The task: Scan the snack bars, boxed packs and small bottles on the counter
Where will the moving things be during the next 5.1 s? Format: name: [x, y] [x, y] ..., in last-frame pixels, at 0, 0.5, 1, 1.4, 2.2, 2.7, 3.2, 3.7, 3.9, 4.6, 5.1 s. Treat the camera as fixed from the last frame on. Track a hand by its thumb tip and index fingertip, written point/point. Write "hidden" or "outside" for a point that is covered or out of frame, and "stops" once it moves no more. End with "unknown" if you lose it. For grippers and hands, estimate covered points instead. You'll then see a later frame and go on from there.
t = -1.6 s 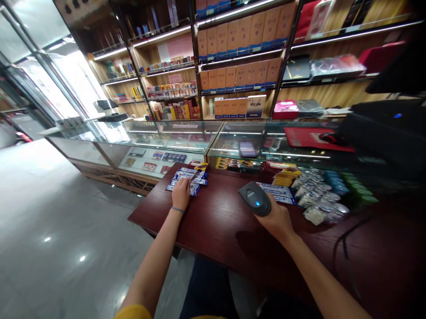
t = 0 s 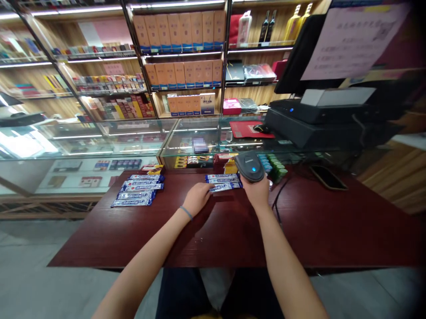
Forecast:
gray handheld barcode scanner: [250, 166] [261, 165] [254, 165] [226, 176] [194, 202] [200, 197] [207, 192] [217, 182] [233, 173] [257, 166] [259, 166]
blue and white snack bar: [223, 187] [232, 188] [223, 192] stops
blue and white snack bar: hidden hidden hidden hidden [133, 195] [158, 176] [180, 180] [179, 182] [194, 174] [218, 184] [218, 185]
left hand: [211, 193]/[215, 188] [224, 192]/[228, 189] [217, 187]/[219, 181] [169, 189]/[173, 183] [140, 195]/[145, 188] [163, 183]/[165, 180] [186, 187]/[186, 184] [183, 184]/[185, 181] [193, 184]/[195, 177] [205, 190]/[209, 185] [201, 185]/[204, 185]
right hand: [240, 174]/[247, 166] [249, 171]/[256, 165] [244, 173]/[250, 166] [220, 185]/[224, 175] [198, 207]/[196, 200] [205, 203]/[203, 195] [210, 199]/[209, 190] [216, 190]/[218, 181] [229, 180]/[234, 171] [247, 174]/[254, 168] [249, 173]/[257, 167]

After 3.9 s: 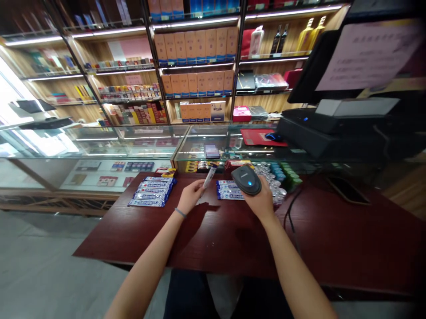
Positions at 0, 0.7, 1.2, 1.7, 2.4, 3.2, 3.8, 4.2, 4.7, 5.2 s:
gray handheld barcode scanner: [247, 180] [271, 174] [274, 174] [276, 174] [254, 182] [203, 215] [216, 200] [215, 198] [247, 180] [275, 173]
blue and white snack bar: [209, 178] [230, 190] [231, 191] [236, 181] [229, 183] [229, 183] hidden hidden hidden hidden
blue and white snack bar: hidden [147, 203] [147, 203] [147, 203] [147, 203] [148, 206] [189, 184] [191, 186] [205, 176] [240, 183]
left hand: [206, 188]/[208, 182] [217, 195]/[220, 190] [212, 190]/[216, 190] [223, 180]/[225, 180] [194, 184]/[198, 180] [147, 208]/[150, 204] [187, 183]/[191, 185] [189, 186]/[194, 187] [200, 184]/[200, 177] [230, 189]/[234, 186]
right hand: [243, 187]/[247, 178] [261, 181]/[268, 176] [263, 181]/[271, 175] [266, 180]/[275, 174] [244, 188]/[251, 181] [209, 219]/[205, 210] [221, 207]/[218, 197] [219, 206]/[219, 198] [243, 187]/[248, 179] [267, 180]/[275, 175]

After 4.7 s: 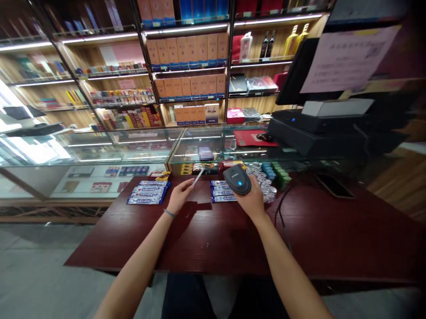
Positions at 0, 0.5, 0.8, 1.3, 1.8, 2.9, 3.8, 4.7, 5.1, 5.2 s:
gray handheld barcode scanner: [238, 180] [263, 172] [265, 172] [256, 176] [213, 192] [193, 213] [206, 200] [270, 201] [257, 194] [249, 192]
blue and white snack bar: [198, 178] [232, 183] [232, 182] [229, 182] hidden hidden hidden hidden hidden hidden
blue and white snack bar: [144, 201] [144, 201] [144, 201] [144, 201] [145, 201] [159, 201] [175, 186] [231, 187] [226, 184] [226, 184]
left hand: [194, 186]/[194, 179] [224, 189]/[228, 186] [226, 190]/[230, 187] [206, 187]/[210, 182] [148, 202]/[154, 195] [158, 196]/[162, 202] [173, 193]/[176, 188] [229, 194]/[234, 192] [214, 186]/[218, 182] [202, 183]/[206, 179]
right hand: [234, 187]/[239, 179] [256, 179]/[264, 174] [256, 179]/[265, 174] [248, 181]/[256, 173] [211, 200]/[212, 190] [200, 217]/[197, 209] [212, 206]/[211, 198] [270, 209]/[274, 201] [258, 200]/[261, 191] [251, 198]/[254, 190]

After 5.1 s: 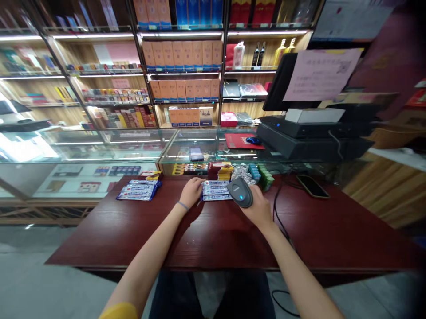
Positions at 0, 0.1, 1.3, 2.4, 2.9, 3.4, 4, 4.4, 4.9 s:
gray handheld barcode scanner: [240, 192] [233, 191] [186, 199] [183, 202] [188, 196] [221, 175] [240, 168] [225, 175] [194, 192]
blue and white snack bar: [133, 198] [133, 198] [135, 196] [155, 189] [157, 186] [204, 181] [221, 182] [209, 180] hidden
left hand: [202, 185]/[206, 181] [191, 183]/[195, 178] [140, 196]/[141, 192] [160, 189]/[164, 185] [159, 188]/[161, 182] [198, 187]/[201, 182] [214, 184]/[218, 181] [182, 178]/[183, 172] [136, 190]/[138, 185]
right hand: [241, 198]/[244, 190] [235, 196]/[237, 188] [192, 200]/[189, 194] [189, 206]/[187, 198] [193, 202]/[192, 195] [220, 182]/[223, 174] [233, 175]/[240, 170] [221, 180]/[226, 174] [197, 196]/[196, 188]

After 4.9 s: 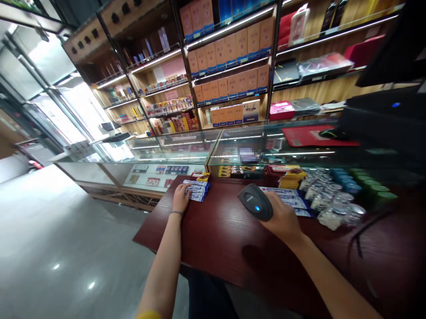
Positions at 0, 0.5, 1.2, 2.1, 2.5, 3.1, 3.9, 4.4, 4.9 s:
gray handheld barcode scanner: [256, 202] [254, 206] [259, 197] [320, 186] [346, 212] [302, 209] [252, 206] [251, 207] [265, 212]
blue and white snack bar: [193, 194] [191, 193] [227, 183] [268, 188] [288, 191] [276, 184] hidden hidden hidden
blue and white snack bar: hidden hidden hidden [188, 195] [188, 195] [188, 195] [191, 195] [191, 192] [226, 200]
left hand: [189, 190]/[190, 185] [192, 191]/[193, 186] [226, 182]/[226, 181] [257, 194]/[259, 189] [277, 199]/[281, 196] [228, 188]/[232, 180] [188, 199]/[192, 194] [193, 197]/[195, 196] [227, 197]/[229, 200]
right hand: [259, 207]/[258, 198] [260, 209]/[258, 203] [262, 207]/[261, 191] [314, 196]/[319, 183] [344, 222]/[346, 207] [302, 217]/[306, 210] [254, 214]/[253, 204] [253, 216]/[253, 206] [269, 223]/[267, 208]

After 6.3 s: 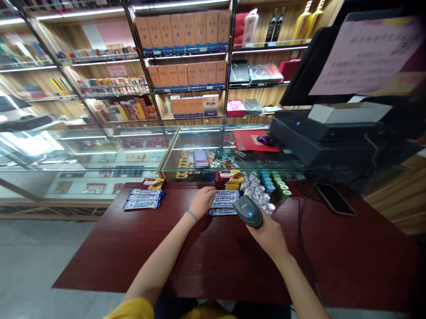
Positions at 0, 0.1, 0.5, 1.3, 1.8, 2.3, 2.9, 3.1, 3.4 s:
gray handheld barcode scanner: [248, 211] [243, 209] [220, 202] [210, 207] [211, 210] [211, 210] [254, 210] [261, 212] [263, 212]
blue and white snack bar: [140, 206] [140, 206] [145, 204] [153, 191] [182, 199] [183, 199] [225, 196] stops
left hand: [215, 195]/[219, 192] [201, 194]/[206, 190] [149, 202]/[152, 194] [149, 196]/[153, 195] [181, 199]/[183, 195] [182, 199]/[184, 194] [218, 201]/[223, 196] [223, 202]/[229, 199] [225, 203]/[231, 200]
right hand: [249, 220]/[250, 208] [243, 217]/[245, 208] [222, 210]/[223, 201] [212, 213]/[211, 203] [211, 219]/[211, 205] [213, 218]/[212, 206] [254, 219]/[256, 205] [259, 221]/[263, 210] [260, 220]/[266, 210]

